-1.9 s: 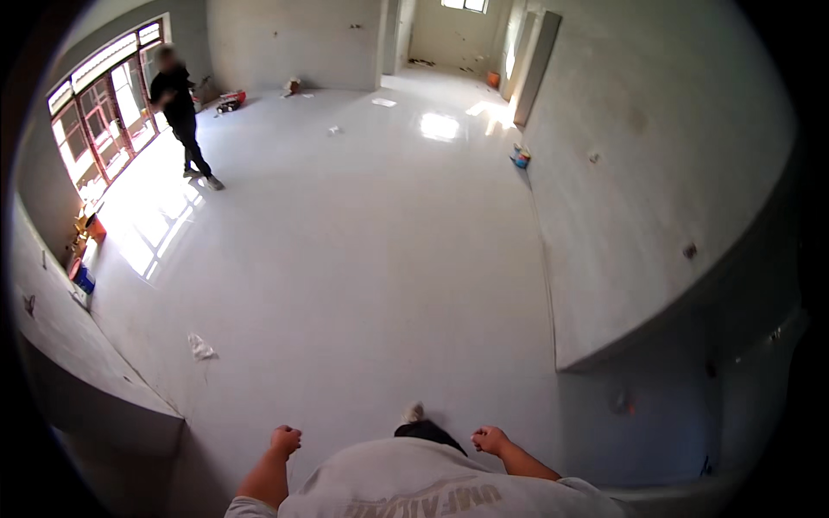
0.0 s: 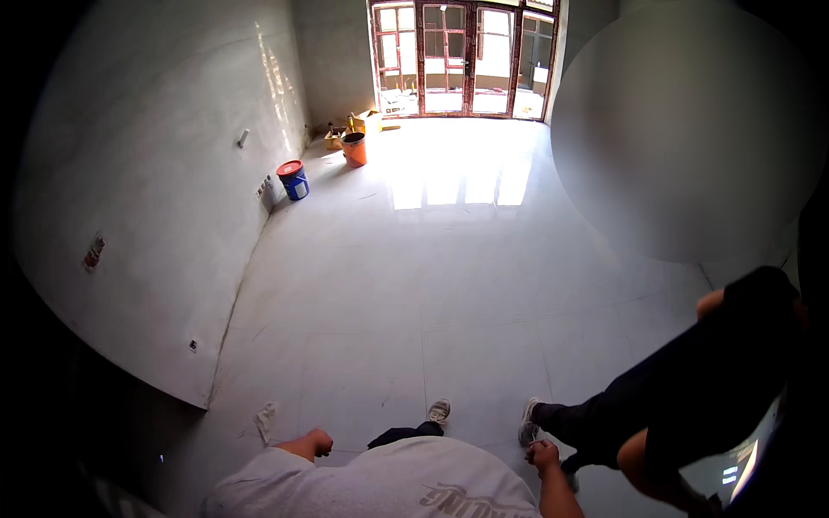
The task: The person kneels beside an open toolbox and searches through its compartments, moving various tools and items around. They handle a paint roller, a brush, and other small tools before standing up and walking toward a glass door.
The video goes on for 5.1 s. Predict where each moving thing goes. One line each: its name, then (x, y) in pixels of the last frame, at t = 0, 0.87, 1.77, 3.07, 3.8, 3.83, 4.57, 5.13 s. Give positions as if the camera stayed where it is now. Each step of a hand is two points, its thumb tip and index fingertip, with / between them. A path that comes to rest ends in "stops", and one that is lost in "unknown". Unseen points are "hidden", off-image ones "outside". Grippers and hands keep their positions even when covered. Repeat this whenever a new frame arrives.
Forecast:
left hand: (321, 452)/(321, 449) (493, 295)/(485, 298) (557, 190)/(552, 193) (580, 156)/(576, 159) (586, 127)/(588, 129) (585, 127)/(587, 129) (591, 142)/(590, 144) (593, 158)/(591, 159)
right hand: (534, 444)/(531, 444) (598, 366)/(598, 368) (620, 290)/(620, 294) (619, 175)/(621, 180) (625, 151)/(626, 152) (624, 149)/(626, 150) (608, 151)/(609, 153) (594, 158)/(593, 158)

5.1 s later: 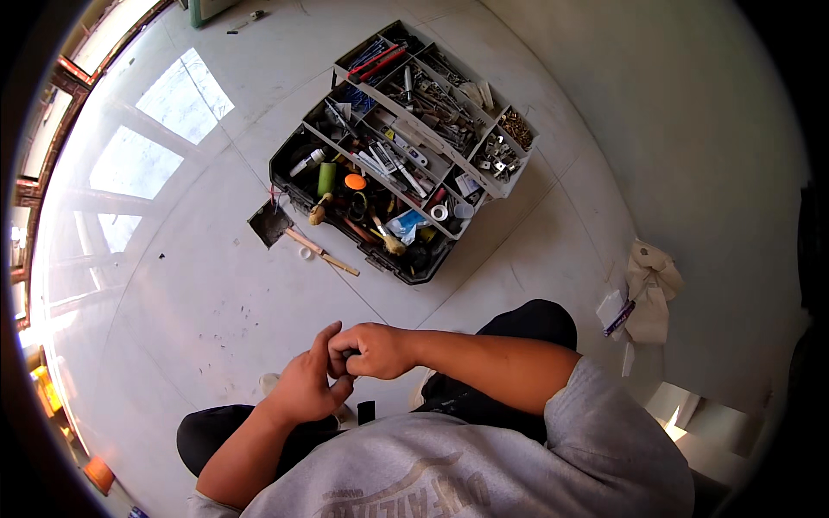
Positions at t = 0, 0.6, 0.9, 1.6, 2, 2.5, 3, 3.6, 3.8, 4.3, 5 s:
small red and black folding knife: (347, 355) (315, 337) (327, 350) (336, 364) (330, 372) (341, 368) (359, 369) (357, 363) (361, 369) stops
wooden-handled paintbrush: (389, 237) (389, 237) (389, 237) (389, 237) (389, 237) (389, 237) (389, 237) (388, 236) (385, 233) (384, 216) (378, 201)
left hand: (349, 384)/(337, 331) (331, 364)/(316, 352) (324, 359)/(319, 356) (345, 379)/(340, 380) (339, 376)/(341, 378) (336, 374)/(336, 374) (352, 376)/(352, 376) (361, 374)/(355, 375) (366, 379)/(359, 379) (368, 388)/(360, 387) (365, 386)/(358, 381)
right hand: (354, 368)/(347, 372) (326, 342)/(318, 321) (324, 340)/(316, 338) (335, 355)/(341, 354) (337, 364)/(328, 372) (338, 361)/(339, 369) (348, 356)/(346, 360) (380, 270)/(387, 256) (380, 264)/(389, 243) (386, 231)/(403, 196) (361, 256)/(372, 230)

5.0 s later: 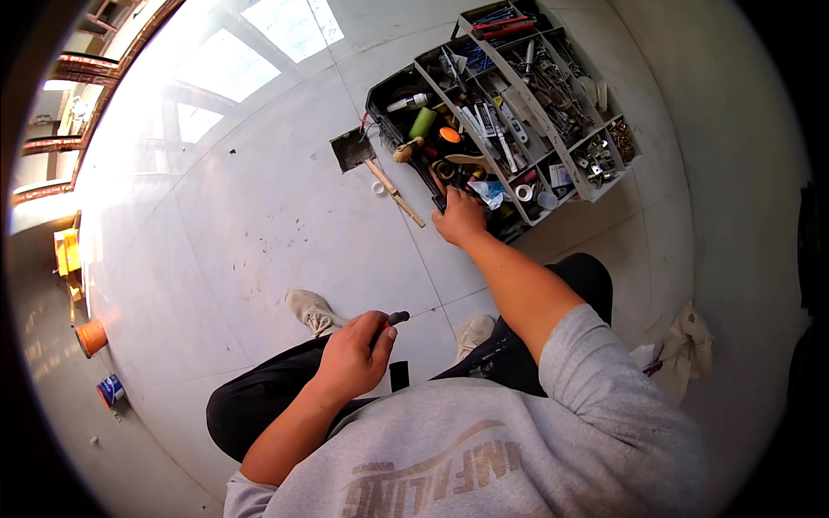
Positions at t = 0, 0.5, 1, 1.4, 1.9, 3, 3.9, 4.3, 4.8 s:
black and red cantilever toolbox: (501, 122) (501, 130) (500, 138) (499, 137) (497, 128) (500, 136) (500, 140) (498, 149) (494, 143)
small red and black folding knife: (392, 319) (400, 239) (400, 175) (386, 158) (378, 150) hidden (378, 124) hidden hidden
left hand: (391, 332)/(385, 325) (392, 248)/(385, 245) (399, 187)/(380, 184) (383, 168)/(367, 165) (378, 154)/(360, 155) (373, 172)/(364, 153) (390, 119)/(373, 131) stops
right hand: (433, 210)/(451, 189) (447, 221)/(459, 209) (445, 236)/(456, 221) (447, 226)/(450, 220) (442, 231)/(449, 220) (437, 232)/(451, 216) (437, 235)/(449, 215) (503, 190)/(507, 180) (422, 138)/(459, 132)

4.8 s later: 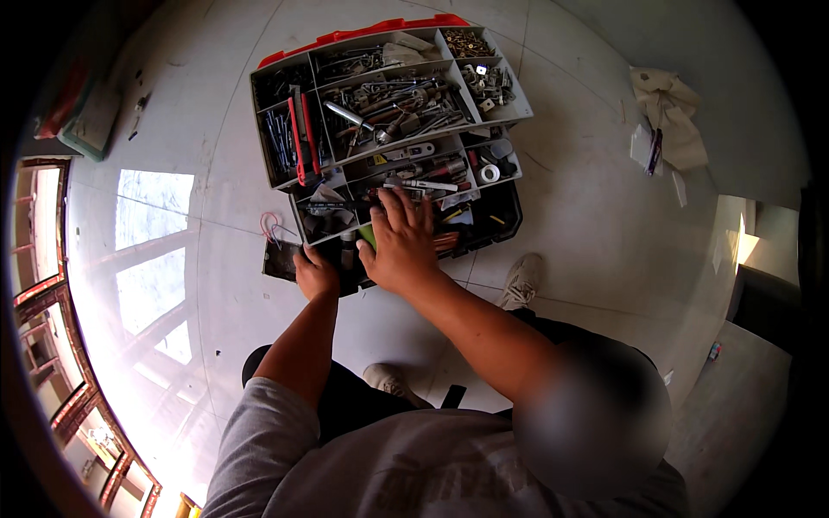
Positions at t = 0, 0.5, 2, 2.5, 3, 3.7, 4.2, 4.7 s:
right hand: (363, 244)/(378, 203) (409, 224)/(416, 192) (434, 197)/(436, 188) (424, 214)/(436, 173) (442, 202)/(447, 160) (427, 191)/(427, 171) (423, 217)/(425, 193) (421, 225)/(424, 190)

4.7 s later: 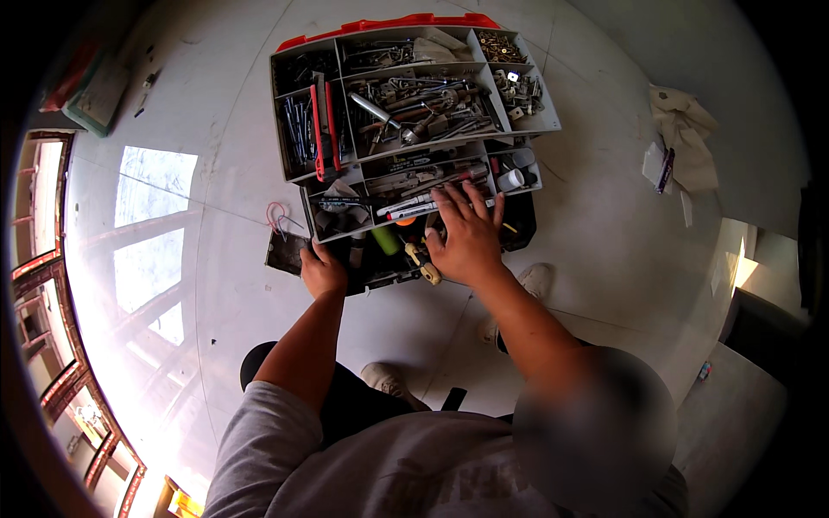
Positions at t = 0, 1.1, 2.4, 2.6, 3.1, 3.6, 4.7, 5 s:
right hand: (436, 230)/(442, 193) (427, 203)/(434, 176) (510, 195)/(516, 179) (515, 191)/(528, 171) (517, 188)/(531, 169) (518, 189)/(532, 169) (439, 252)/(443, 244) (438, 245)/(444, 238)

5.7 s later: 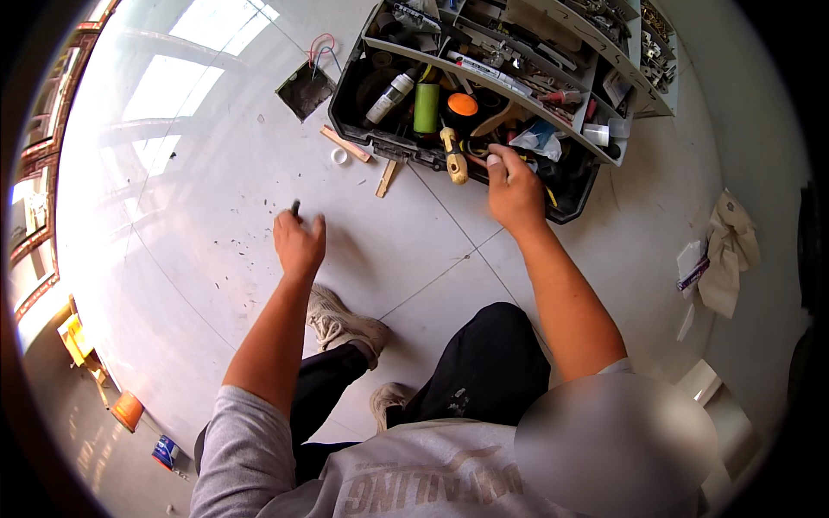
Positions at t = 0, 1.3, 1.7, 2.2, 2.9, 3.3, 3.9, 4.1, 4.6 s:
small red and black folding knife: (294, 211) (312, 229) (312, 228) (311, 228) (312, 226) (310, 226) stops
wooden-handled paintbrush: (499, 120) (482, 117) (418, 224) (450, 196) stops
green paint roller sleeve: (426, 109) (426, 109) (426, 109) (428, 107) (484, 210) (388, 236) (358, 219) stops
orange and black tape measure: (462, 105) (462, 105) (462, 105) (454, 105) (482, 187) (402, 213) stops
round black tool: hidden hidden hidden hidden hidden (553, 171) (549, 166) (549, 213) (432, 237)
left hand: (320, 217)/(296, 216) (339, 254)/(304, 239) stops
right hand: (492, 158)/(494, 147) (488, 109)/(492, 109) (449, 271)/(442, 263) (423, 116)/(455, 97) (477, 229)/(489, 186) (389, 248)/(396, 223) (548, 171)/(564, 150) (548, 219)/(554, 192) (536, 171)/(552, 153)

